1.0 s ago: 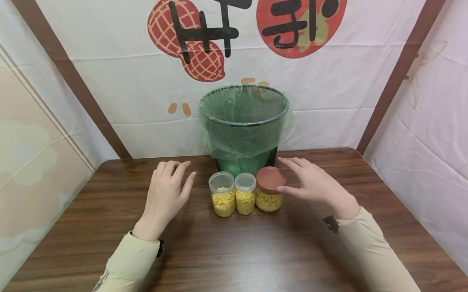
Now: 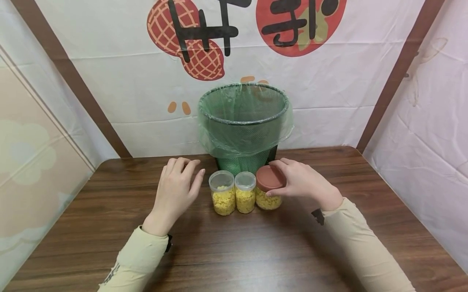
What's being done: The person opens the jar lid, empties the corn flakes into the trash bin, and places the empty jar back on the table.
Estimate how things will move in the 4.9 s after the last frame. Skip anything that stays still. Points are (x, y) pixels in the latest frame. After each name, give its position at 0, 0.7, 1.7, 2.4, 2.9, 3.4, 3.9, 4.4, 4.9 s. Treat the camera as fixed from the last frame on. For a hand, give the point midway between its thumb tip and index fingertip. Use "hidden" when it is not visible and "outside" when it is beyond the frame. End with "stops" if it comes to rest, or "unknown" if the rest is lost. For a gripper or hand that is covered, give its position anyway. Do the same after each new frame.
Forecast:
wide clear jar of corn flakes: (269, 196) (269, 198) (275, 193) (277, 184) (267, 180) (254, 179) (251, 181) stops
reddish-brown jar lid: (271, 177) (272, 180) (280, 176) (289, 168) (281, 164) (270, 162) (267, 164) stops
left hand: (192, 166) (191, 170) (197, 170) (204, 172) (224, 183) (238, 186) (240, 187) (239, 188) (236, 188)
right hand: (259, 180) (259, 182) (269, 179) (276, 170) (268, 167) (257, 165) (253, 166) (252, 168) (251, 170)

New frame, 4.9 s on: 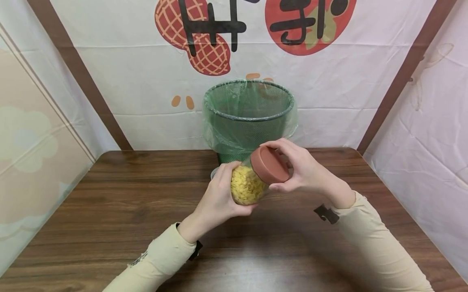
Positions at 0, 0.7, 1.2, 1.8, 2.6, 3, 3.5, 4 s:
right hand: (256, 167) (253, 159) (251, 154) (254, 155) (256, 159) (258, 161) (260, 164) (261, 155)

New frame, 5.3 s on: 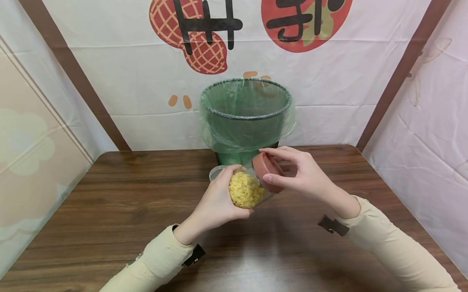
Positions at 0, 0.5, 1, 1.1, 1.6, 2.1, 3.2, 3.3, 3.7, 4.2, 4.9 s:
left hand: (238, 189) (241, 193) (242, 196) (242, 197) (244, 199) (243, 193) (245, 193) (245, 194) stops
right hand: (254, 164) (253, 169) (254, 173) (255, 174) (257, 177) (258, 151) (254, 164) (254, 165) (255, 168) (257, 171) (259, 165)

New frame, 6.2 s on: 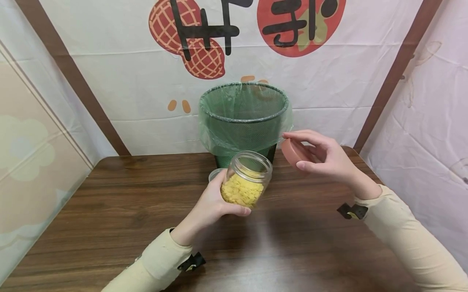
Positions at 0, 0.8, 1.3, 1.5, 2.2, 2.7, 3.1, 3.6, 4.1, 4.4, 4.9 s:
wide clear jar of corn flakes: (246, 181) (225, 172) (208, 169) (204, 169) (192, 172) (188, 172) (188, 172) (189, 171) (191, 171) (190, 170) (190, 167)
left hand: (237, 191) (218, 182) (202, 177) (198, 178) (185, 180) (182, 180) (182, 179) (184, 179) (185, 179) stops
right hand: (282, 151) (291, 149) (289, 149) (287, 148) (287, 148) (287, 151) (287, 153) (287, 155) (286, 156) (286, 156) (291, 140)

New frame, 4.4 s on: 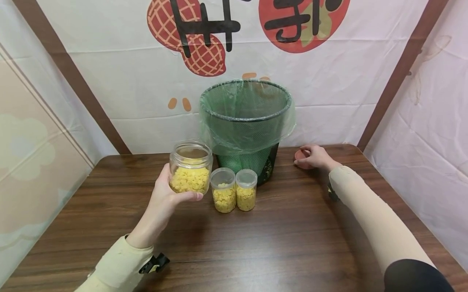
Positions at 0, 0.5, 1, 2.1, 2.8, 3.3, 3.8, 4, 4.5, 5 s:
wide clear jar of corn flakes: (190, 170) (190, 167) (189, 163) (186, 155) (186, 150) (183, 126) (184, 100) (187, 94) (193, 87) (201, 83)
left hand: (185, 179) (185, 176) (183, 171) (181, 165) (181, 160) (176, 137) (173, 111) (176, 105) (182, 96) (189, 89)
right hand: (288, 155) (293, 139) (297, 116) (277, 101) (277, 104) (279, 102) stops

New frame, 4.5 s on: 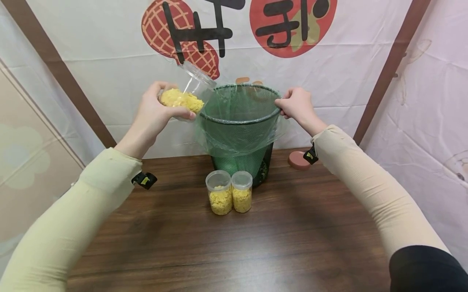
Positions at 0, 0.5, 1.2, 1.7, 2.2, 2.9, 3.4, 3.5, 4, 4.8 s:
wide clear jar of corn flakes: (187, 92) (195, 87) (200, 85) (203, 86) (207, 85) (211, 88) stops
left hand: (177, 101) (183, 94) (187, 88) (189, 85) (188, 82) (196, 82) (196, 79) stops

